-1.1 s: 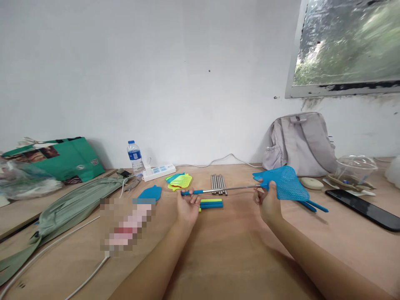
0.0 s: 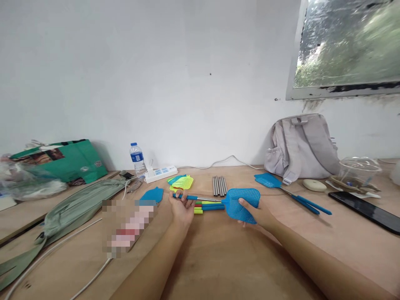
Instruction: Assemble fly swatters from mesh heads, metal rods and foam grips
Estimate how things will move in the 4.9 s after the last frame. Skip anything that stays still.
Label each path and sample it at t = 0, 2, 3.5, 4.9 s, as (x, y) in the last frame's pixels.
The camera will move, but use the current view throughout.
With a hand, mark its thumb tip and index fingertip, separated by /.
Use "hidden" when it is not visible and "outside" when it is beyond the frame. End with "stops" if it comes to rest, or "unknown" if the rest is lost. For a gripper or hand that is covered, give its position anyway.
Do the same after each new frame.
blue telescopic fly swatter: (219, 201) (288, 190) stops
blue mesh swatter head: (151, 197) (151, 197) (157, 197) (163, 197)
left hand: (175, 189)/(180, 197) (181, 194)/(177, 189) (171, 201)/(173, 192) (179, 196)/(179, 196)

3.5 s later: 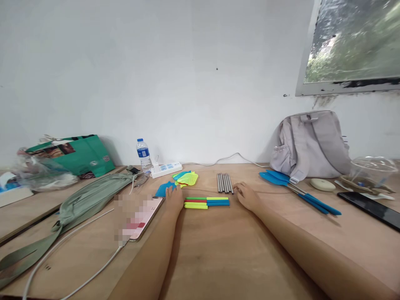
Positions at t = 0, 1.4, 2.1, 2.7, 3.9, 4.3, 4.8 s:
blue mesh swatter head: (164, 191) (170, 191) (171, 187) (195, 193) (207, 199) stops
metal rod: (231, 184) (238, 185) (240, 185) (260, 175) (245, 190) stops
left hand: (177, 196)/(178, 188) (184, 191)/(184, 192) (179, 185)/(182, 184) (180, 181)/(185, 185) (202, 185)/(198, 187) (201, 187)/(197, 188) (207, 192)/(200, 187)
right hand: (239, 192)/(232, 190) (242, 190)/(243, 189) (243, 190)/(244, 188) (270, 180)/(271, 182) (261, 184)/(261, 190) stops

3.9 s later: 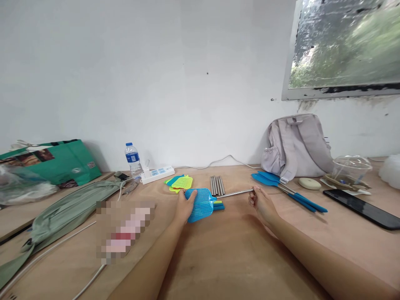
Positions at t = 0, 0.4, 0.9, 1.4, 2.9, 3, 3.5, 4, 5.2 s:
blue mesh swatter head: (199, 204) (200, 205) (202, 205) (203, 207) (205, 207) (206, 208) (209, 206) (208, 206) (274, 178)
metal rod: (238, 193) (238, 194) (238, 194) (238, 198) (240, 204) (242, 206) (246, 206) (247, 207) (240, 198)
left hand: (195, 189)/(190, 192) (194, 192)/(190, 193) (200, 196)/(193, 192) (207, 200)/(205, 192) (210, 200)/(206, 194) (211, 201)/(208, 194) (215, 201)/(212, 193) (213, 201)/(207, 189) (206, 214)/(209, 211)
right hand: (253, 186)/(253, 193) (253, 186)/(252, 192) (254, 185)/(252, 190) (254, 186)/(251, 191) (251, 204)/(251, 205) (248, 206)/(246, 209) (235, 210)/(228, 206) (233, 209)/(227, 208) (250, 188)/(250, 191)

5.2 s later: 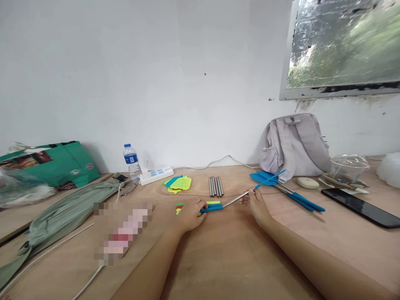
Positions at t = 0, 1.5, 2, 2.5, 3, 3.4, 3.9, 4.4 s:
blue mesh swatter head: (273, 178) (282, 192) (313, 228) (324, 227) (290, 164) (222, 171) (200, 193) (203, 203)
metal rod: (238, 198) (242, 203) (250, 223) (250, 223) (263, 202) (242, 202) (232, 204) (238, 202)
blue foam grip: (212, 209) (218, 209) (228, 222) (229, 222) (254, 215) (256, 226) (245, 209) (251, 202)
left hand: (204, 214)/(207, 212) (215, 215)/(214, 213) (227, 226)/(217, 229) (230, 226)/(221, 227) (214, 209)/(217, 205) (220, 212)/(217, 197) (197, 194)/(190, 191) (211, 205)/(209, 198)
right hand: (249, 188)/(248, 191) (248, 196)/(249, 206) (254, 216)/(257, 230) (252, 216)/(256, 228) (261, 188)/(262, 187) (236, 201)/(237, 202) (237, 210)/(236, 209) (250, 204)/(249, 209)

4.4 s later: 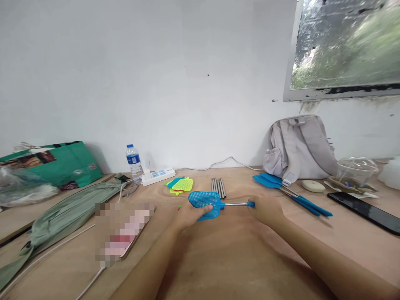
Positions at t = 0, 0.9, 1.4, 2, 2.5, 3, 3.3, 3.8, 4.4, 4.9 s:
blue mesh swatter head: (206, 205) (204, 207) (264, 174) (268, 180) stops
metal rod: (241, 204) (239, 205) (288, 185) (292, 195) stops
blue foam grip: (255, 205) (252, 206) (301, 190) (308, 206) stops
metal rod: (223, 187) (223, 187) (223, 187) (223, 187) (223, 187) (225, 186) (226, 187) (232, 188) (257, 199) (253, 200)
left hand: (214, 207)/(212, 200) (210, 206)/(208, 197) (188, 191)/(188, 191) (195, 197)/(195, 198) (207, 211)/(212, 207) (201, 206)/(207, 202) (204, 206)/(207, 205) (205, 207)/(208, 204) (205, 200)/(210, 196) (207, 201)/(213, 197)
right hand: (253, 207)/(252, 211) (246, 210)/(243, 207) (288, 187)/(290, 186) (252, 199)/(249, 197) (224, 192)/(221, 195) (230, 194)/(226, 193) (232, 194)/(228, 193) (235, 191)/(235, 189) (241, 198)/(245, 198) (249, 192)/(242, 197)

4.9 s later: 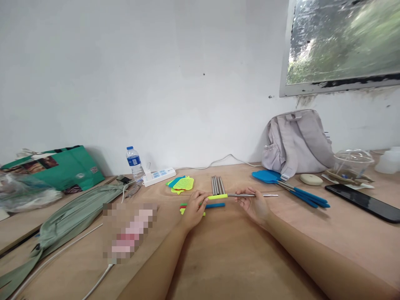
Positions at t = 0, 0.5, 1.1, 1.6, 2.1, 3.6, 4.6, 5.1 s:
metal rod: (251, 196) (248, 198) (251, 212) (243, 202) (245, 206) (244, 200) (256, 184) (240, 194)
neon yellow foam grip: (217, 197) (223, 202) (230, 215) (222, 207) (229, 210) (232, 207) (255, 203) (252, 200)
neon yellow mesh swatter head: (184, 183) (184, 183) (184, 183) (184, 183) (184, 183) (177, 183) (197, 189) (199, 190)
left hand: (208, 199)/(214, 194) (214, 204)/(219, 202) (230, 217)/(229, 220) (222, 209)/(221, 211) (229, 213)/(228, 214) (176, 190)/(178, 187) (191, 188)/(189, 190) (193, 188)/(188, 190)
right hand: (248, 188)/(242, 193) (242, 195)/(235, 197) (235, 206)/(229, 210) (246, 194)/(248, 206) (243, 199)/(245, 211) (237, 198)/(240, 201) (248, 185)/(256, 187) (238, 199)/(233, 193)

